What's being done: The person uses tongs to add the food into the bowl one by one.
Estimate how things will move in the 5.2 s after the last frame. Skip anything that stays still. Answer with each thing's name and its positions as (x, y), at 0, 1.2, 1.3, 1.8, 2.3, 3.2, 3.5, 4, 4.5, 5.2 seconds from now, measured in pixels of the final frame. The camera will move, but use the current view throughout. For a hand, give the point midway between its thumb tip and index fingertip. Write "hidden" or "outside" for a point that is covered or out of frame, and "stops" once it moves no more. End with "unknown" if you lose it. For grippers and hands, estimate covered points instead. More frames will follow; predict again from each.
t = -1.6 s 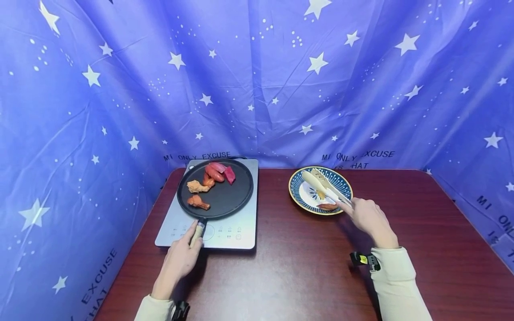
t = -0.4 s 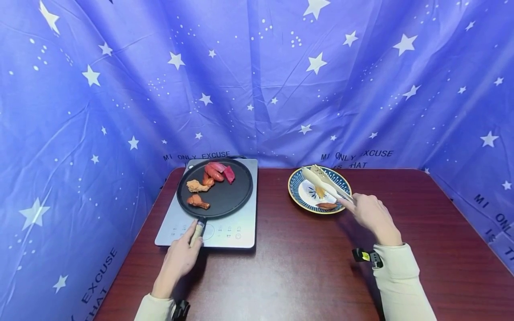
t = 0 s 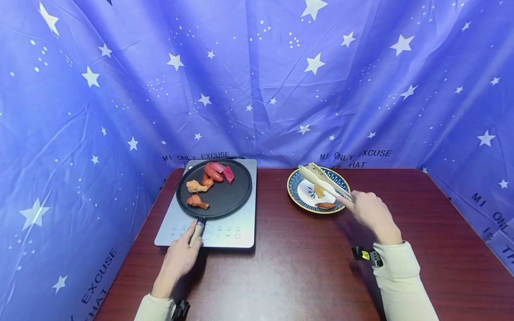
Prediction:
cream-tipped tongs: (328, 185) (326, 185) (325, 185) (311, 182) (280, 184) (246, 194) (243, 194) (239, 192) (234, 189) (227, 187)
right hand: (352, 203) (352, 205) (351, 205) (337, 200) (306, 201) (272, 209) (268, 209) (265, 207) (258, 203) (250, 200)

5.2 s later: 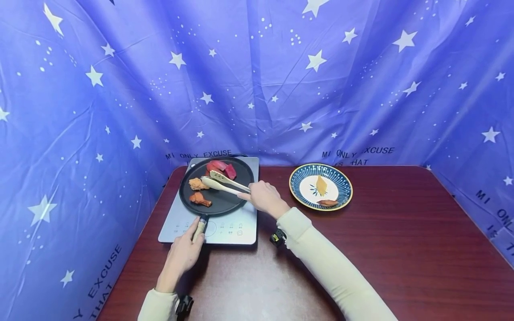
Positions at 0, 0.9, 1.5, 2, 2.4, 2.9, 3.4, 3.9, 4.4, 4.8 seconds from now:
cream-tipped tongs: (229, 185) (224, 183) (226, 182) (254, 176) (292, 180) (325, 187) (330, 190) (336, 192) stops
right hand: (252, 197) (245, 195) (248, 194) (274, 191) (315, 196) (348, 204) (354, 207) (360, 209) stops

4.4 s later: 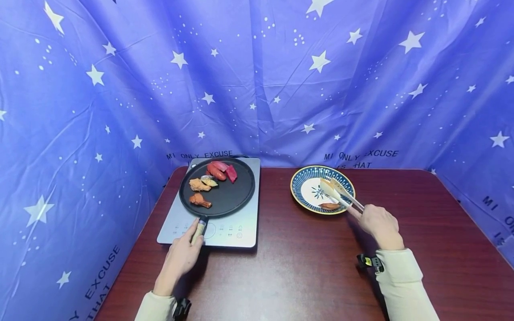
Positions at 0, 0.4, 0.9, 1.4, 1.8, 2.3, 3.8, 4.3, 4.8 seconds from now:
cream-tipped tongs: (342, 196) (341, 196) (338, 194) (336, 195) (336, 191) (333, 189) (331, 184) (327, 183) (322, 181)
flat yellow food slice: (328, 185) (327, 185) (323, 183) (320, 183) (316, 179) (311, 176) (307, 169) (300, 167) (292, 166)
right hand: (366, 216) (364, 215) (361, 214) (361, 214) (361, 212) (358, 210) (359, 207) (356, 205) (348, 204)

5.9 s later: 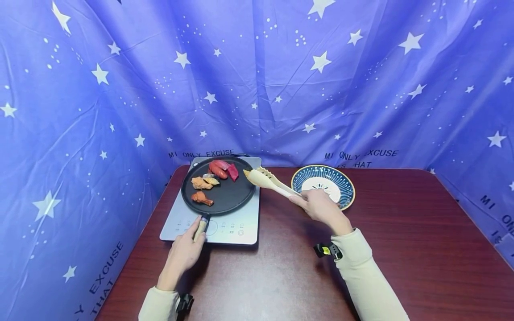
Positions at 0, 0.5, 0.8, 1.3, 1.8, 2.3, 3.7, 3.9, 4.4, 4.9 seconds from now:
cream-tipped tongs: (276, 185) (268, 182) (265, 181) (264, 183) (262, 179) (259, 175) (251, 172) (250, 172) (249, 171) (249, 168)
flat yellow food slice: (248, 174) (243, 171) (240, 170) (240, 173) (239, 169) (238, 166) stops
right hand: (304, 204) (293, 200) (287, 199) (285, 200) (282, 196) (279, 192) (269, 186) (268, 185) (267, 184) (268, 181)

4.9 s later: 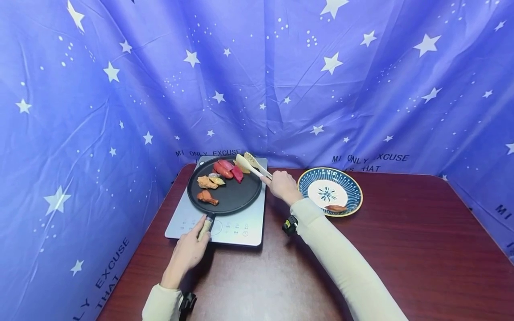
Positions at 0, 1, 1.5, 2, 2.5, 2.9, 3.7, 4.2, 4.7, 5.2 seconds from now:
cream-tipped tongs: (255, 169) (299, 181) (326, 193) (348, 202) (360, 206) (369, 207) (361, 205) (361, 208) (360, 208) (353, 207)
brown chicken wing: (337, 209) (337, 209) (337, 209) (337, 209) (337, 209) (337, 209) (336, 199) (337, 200) (337, 201) (328, 195)
right hand: (274, 183) (322, 199) (351, 212) (373, 219) (387, 216) (396, 214) (387, 214) (388, 223) (387, 225) (380, 222)

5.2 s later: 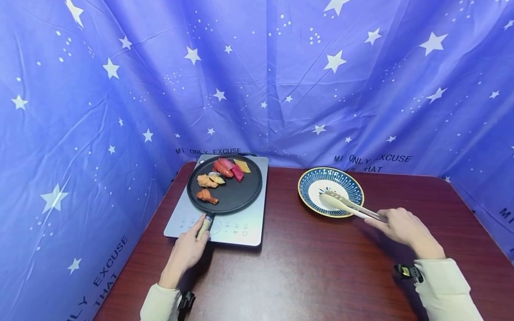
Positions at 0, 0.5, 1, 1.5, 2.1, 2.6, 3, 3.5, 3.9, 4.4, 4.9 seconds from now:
cream-tipped tongs: (354, 208) (346, 200) (340, 196) (336, 192) (327, 189) (314, 189) (302, 191) (291, 193) (284, 194) (273, 196) (263, 195)
brown chicken wing: (329, 196) (321, 189) (317, 183) (313, 179) (305, 175) (292, 174) (283, 179) (271, 181) (264, 182) (254, 185) (245, 186)
right hand: (382, 224) (371, 218) (365, 215) (362, 213) (354, 211) (341, 209) (331, 210) (319, 211) (310, 212) (299, 214) (288, 210)

